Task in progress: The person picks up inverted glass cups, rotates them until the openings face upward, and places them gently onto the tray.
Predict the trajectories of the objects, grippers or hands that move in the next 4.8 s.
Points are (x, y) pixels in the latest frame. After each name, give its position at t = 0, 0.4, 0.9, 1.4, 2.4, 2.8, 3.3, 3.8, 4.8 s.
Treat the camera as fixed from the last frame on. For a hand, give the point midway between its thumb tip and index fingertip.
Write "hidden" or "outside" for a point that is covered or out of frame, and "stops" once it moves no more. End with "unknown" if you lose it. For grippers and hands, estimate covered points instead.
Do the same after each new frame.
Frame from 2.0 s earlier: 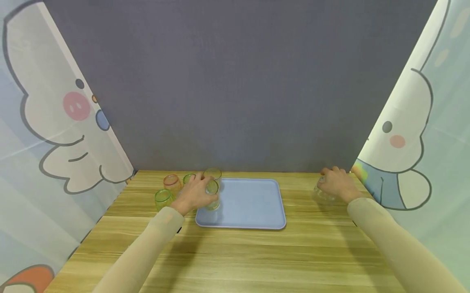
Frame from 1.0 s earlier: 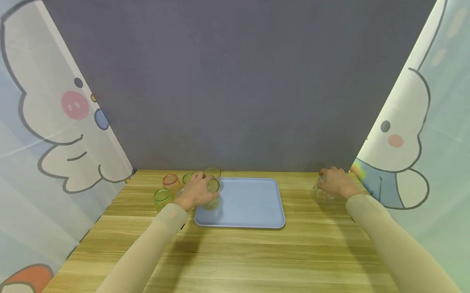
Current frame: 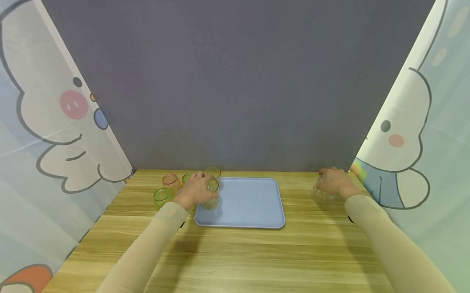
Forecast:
clear faceted glass tumbler: (323, 190) (322, 188) (320, 189) (314, 190) (302, 191) (299, 189) (294, 185) (289, 182) (277, 184)
left hand: (213, 188) (214, 188) (214, 187) (214, 186) (212, 183) (213, 182) (214, 180) (216, 178) (219, 175)
right hand: (322, 180) (322, 181) (320, 181) (317, 181) (310, 183) (307, 182) (303, 178) (300, 176) (291, 181)

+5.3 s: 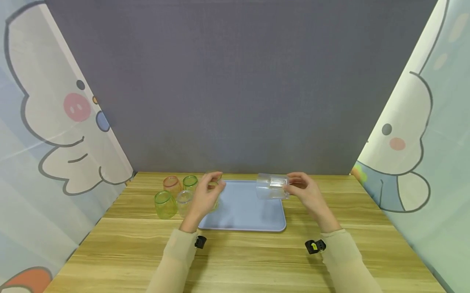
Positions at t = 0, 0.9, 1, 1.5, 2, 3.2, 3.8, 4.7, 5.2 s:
clear faceted glass tumbler: (273, 186) (268, 186) (267, 186) (265, 188) (263, 190) (256, 193) (255, 194) (253, 194) (249, 193)
left hand: (223, 179) (230, 182) (230, 182) (232, 183) (234, 185) (240, 186) (242, 188) (240, 189) (237, 188)
right hand: (288, 184) (283, 185) (283, 186) (280, 187) (278, 188) (270, 191) (269, 191) (268, 191) (265, 191)

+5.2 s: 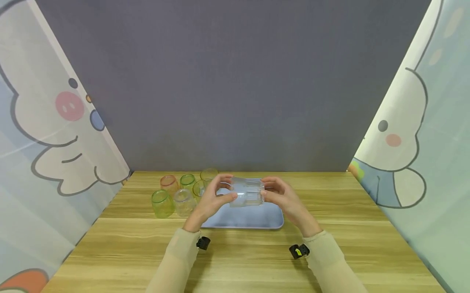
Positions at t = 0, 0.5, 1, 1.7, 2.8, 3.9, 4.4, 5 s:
clear faceted glass tumbler: (247, 192) (242, 189) (236, 183) (233, 174) (231, 168) (231, 167) (231, 170) (232, 176)
left hand: (235, 187) (232, 184) (227, 179) (227, 172) (230, 165) (233, 166) (236, 171) (238, 176)
right hand: (262, 189) (261, 197) (259, 214) (262, 226) (264, 234) stops

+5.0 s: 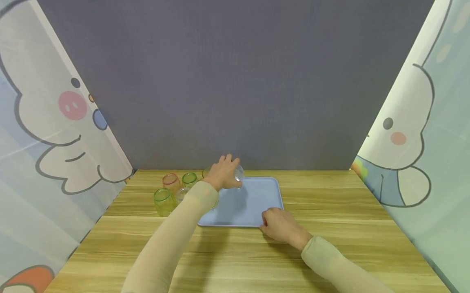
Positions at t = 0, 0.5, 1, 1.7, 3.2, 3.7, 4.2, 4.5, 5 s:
left hand: (239, 174) (241, 176) (240, 177) (239, 176) (233, 174) (227, 171) (212, 169) (203, 172) (189, 181)

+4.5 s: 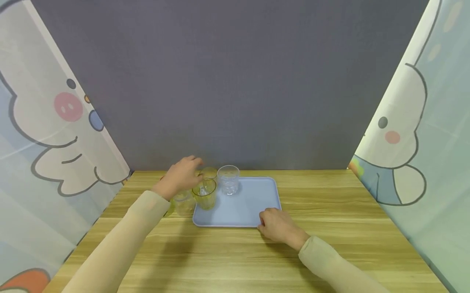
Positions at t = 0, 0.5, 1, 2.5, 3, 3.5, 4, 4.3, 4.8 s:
clear rounded glass cup: (184, 203) (184, 203) (184, 203) (181, 204) (186, 207) (194, 211) (202, 212) (208, 211) (219, 208)
left hand: (200, 173) (187, 182) (184, 192) (180, 199) (185, 209) (195, 211) (204, 209) (209, 208) (214, 203)
right hand: (262, 233) (262, 233) (262, 233) (262, 233) (263, 233) (263, 233) (262, 231) (260, 226) (252, 214)

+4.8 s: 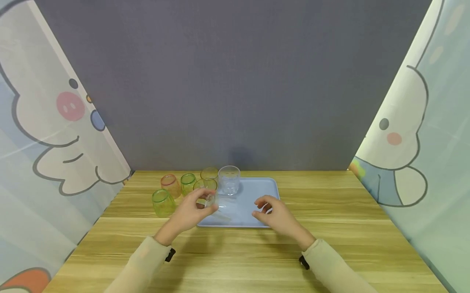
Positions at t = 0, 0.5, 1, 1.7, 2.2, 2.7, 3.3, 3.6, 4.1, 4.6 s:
clear rounded glass cup: (221, 208) (231, 207) (235, 206) (241, 205) (242, 204) (244, 201) (246, 200) (246, 200) (248, 199) (252, 198)
left hand: (215, 203) (220, 202) (224, 204) (230, 202) (231, 199) (221, 195) (206, 188) (195, 186) (182, 187) (173, 188)
right hand: (253, 214) (251, 207) (250, 205) (251, 204) (253, 202) (256, 200) (257, 199) (256, 199) (257, 197) (260, 196)

